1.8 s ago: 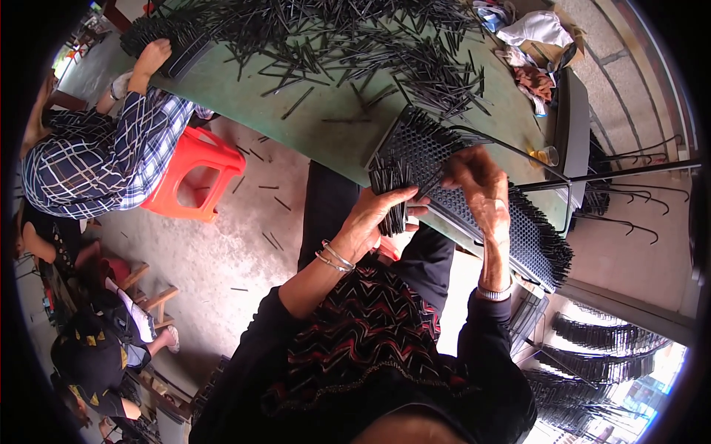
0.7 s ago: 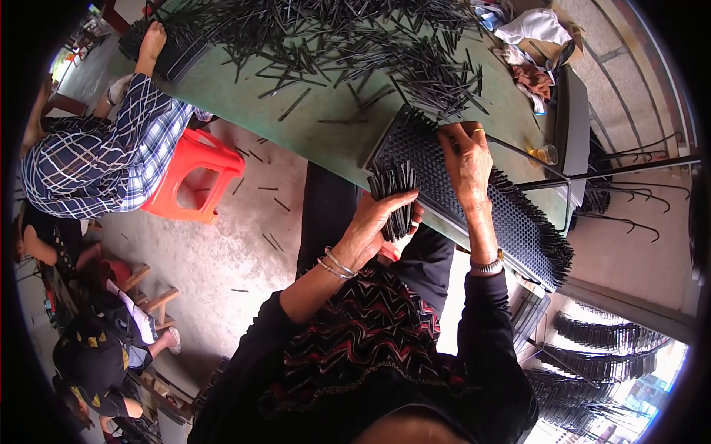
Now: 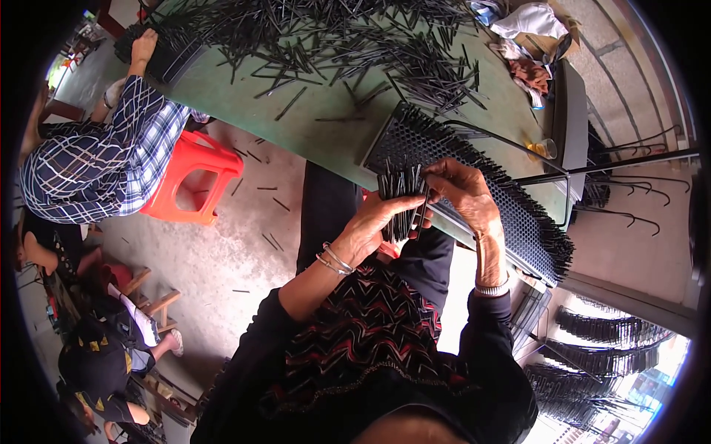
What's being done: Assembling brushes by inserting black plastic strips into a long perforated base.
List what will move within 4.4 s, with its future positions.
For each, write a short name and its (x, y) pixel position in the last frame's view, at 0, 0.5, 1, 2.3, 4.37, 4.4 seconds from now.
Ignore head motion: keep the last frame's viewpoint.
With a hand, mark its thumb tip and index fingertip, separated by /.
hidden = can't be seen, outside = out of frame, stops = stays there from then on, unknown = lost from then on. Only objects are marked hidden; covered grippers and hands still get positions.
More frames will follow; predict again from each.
black plastic strip: (423, 211) (454, 164) (458, 139) hidden hidden hidden
black plastic strip: hidden hidden hidden (433, 190) (475, 146) (475, 146)
left hand: (421, 194)/(426, 191) (407, 180)/(413, 186) (410, 184)/(416, 188) (426, 192)/(426, 192) (429, 203)/(431, 211) (430, 205)/(429, 212)
right hand: (430, 181)/(427, 178) (479, 147)/(478, 145) (476, 139)/(477, 133) (446, 175)/(443, 171) (486, 140)/(486, 135) (485, 140)/(485, 135)

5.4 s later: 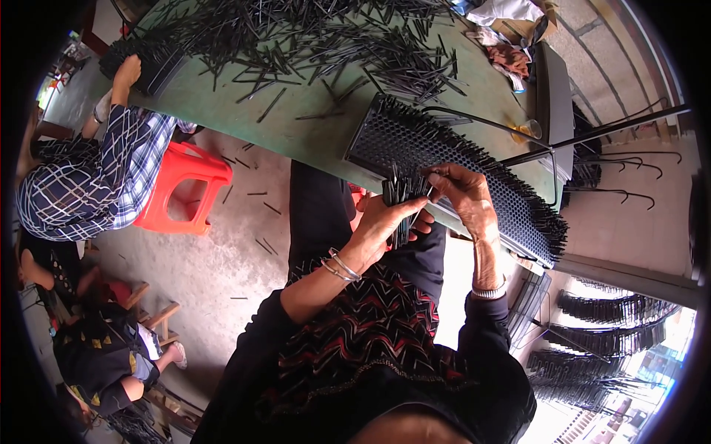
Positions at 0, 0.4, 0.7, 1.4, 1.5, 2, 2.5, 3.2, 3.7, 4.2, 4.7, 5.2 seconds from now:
bundle of black plastic strips: (403, 204) (397, 200) (404, 203) (406, 203) (407, 203) (412, 204) (412, 205) (409, 204) (416, 212) (419, 212) stops
black plastic strip: (423, 204) (435, 182) (455, 147) (461, 138) (464, 141) (471, 141) hidden hidden hidden hidden hidden hidden
black plastic strip: hidden hidden hidden hidden hidden hidden (433, 192) (431, 203) (474, 154) (472, 145) (480, 146) (478, 153)
left hand: (426, 198)/(428, 203) (417, 189)/(421, 193) (420, 192)/(428, 193) (425, 195)/(428, 203) (425, 194)/(428, 204) (429, 196)/(431, 202) (431, 198)/(434, 200) (428, 202)/(428, 201) (438, 203)/(438, 210) (431, 203)/(441, 206) (434, 206)/(440, 208) (438, 206)/(436, 216)
right hand: (430, 179)/(425, 172) (458, 168)/(452, 163) (480, 143)/(480, 137) (474, 137)/(471, 128) (470, 139)/(468, 129) (459, 143)/(458, 130) (439, 185)/(434, 179) (444, 184)/(441, 179) (494, 147)/(492, 143) (490, 140)/(489, 135) (487, 141)/(487, 133) (472, 150)/(471, 140)

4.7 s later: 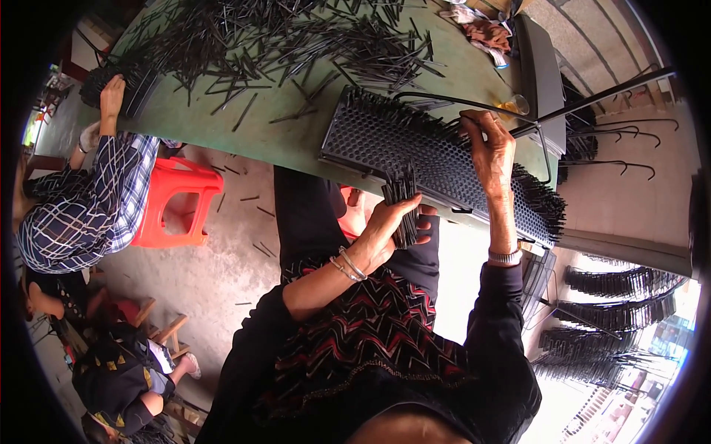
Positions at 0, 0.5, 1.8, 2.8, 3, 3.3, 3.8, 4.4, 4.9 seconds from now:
bundle of black plastic strips: (402, 204) (403, 209) (406, 205) (410, 209) (412, 210) stops
black plastic strip: hidden hidden (452, 168) (468, 141) (468, 137) hidden hidden hidden hidden
black plastic strip: hidden hidden hidden hidden hidden hidden (438, 200) (481, 146) (480, 148)
left hand: (418, 196)/(425, 197) (421, 196)/(422, 206) (426, 197)/(425, 206) stops
right hand: (468, 122)/(467, 115) (453, 134)/(451, 124) (482, 145)/(476, 140) (465, 138)/(464, 126) (459, 140)/(460, 123) (442, 179)/(440, 170) (452, 180)/(449, 176) (497, 142)/(497, 136) (487, 143)/(486, 136)

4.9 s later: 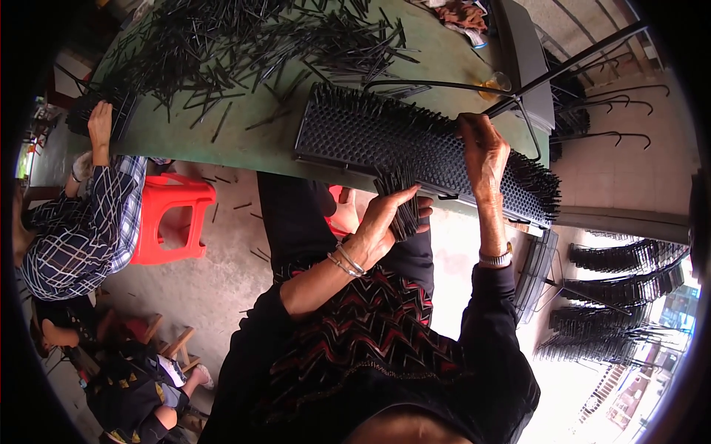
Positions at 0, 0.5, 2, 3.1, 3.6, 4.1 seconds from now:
bundle of black plastic strips: (400, 202) (396, 198) (396, 205) (407, 200) (389, 186) (402, 196)
black plastic strip: hidden hidden hidden (470, 152) (476, 139) (474, 143)
left hand: (412, 187)/(421, 189) (411, 187)/(415, 192) (413, 194)/(417, 199) (429, 185)/(433, 191) (403, 169)/(409, 173) (419, 180)/(425, 184)
right hand: (464, 122)/(464, 116) (457, 126)/(457, 117) (441, 163)/(445, 147) (497, 149)/(495, 144) (488, 136)/(489, 129) (467, 136)/(466, 124)

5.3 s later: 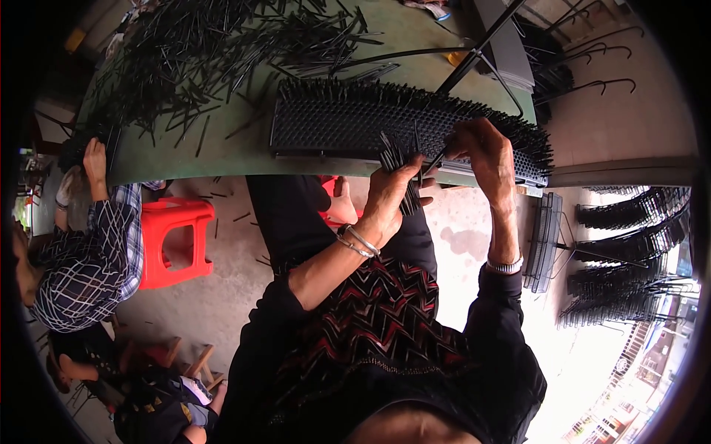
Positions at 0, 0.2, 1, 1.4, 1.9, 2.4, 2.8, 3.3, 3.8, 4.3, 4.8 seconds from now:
bundle of black plastic strips: (403, 174) (404, 171) (411, 180) (410, 179) (412, 178) (417, 180) (417, 181) (417, 181) (426, 185) stops
black plastic strip: (434, 162) (437, 148) (454, 110) (446, 105) (460, 106) hidden hidden hidden hidden hidden hidden
black plastic strip: hidden hidden hidden hidden hidden hidden (437, 180) (440, 176) (471, 113) (465, 108) (467, 106)
left hand: (419, 156)/(425, 160) (422, 153)/(426, 158) (425, 169)/(429, 173) (425, 168)/(429, 173) (428, 163)/(433, 172) (439, 167)/(444, 174) (439, 166)/(446, 175) (440, 165)/(445, 171) (443, 166)/(449, 171) (442, 168)/(448, 178) (438, 169)/(446, 174)
right hand: (460, 132)/(454, 131) (468, 121)/(462, 118) (473, 98)/(470, 96) (457, 101)/(454, 95) (452, 99)/(455, 91) (444, 146)/(437, 141) (446, 152)/(444, 151) (452, 153)/(448, 153) (489, 107)/(485, 103) (482, 100)/(481, 98) (472, 101)/(471, 97)

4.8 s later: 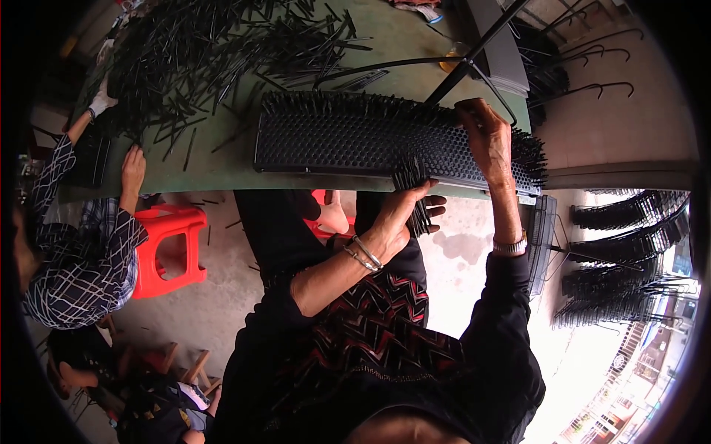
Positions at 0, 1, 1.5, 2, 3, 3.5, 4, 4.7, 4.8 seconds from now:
black plastic strip: hidden hidden hidden hidden (437, 174) (472, 147) (476, 123) (469, 119) (470, 119)
right hand: (463, 111)/(462, 106) (455, 114)/(455, 107) (458, 115)/(457, 103) (449, 144)/(452, 133) (452, 161)/(443, 153) (496, 125)/(488, 119) (486, 112)/(481, 108) (479, 123)/(473, 112) (479, 122)/(472, 112)

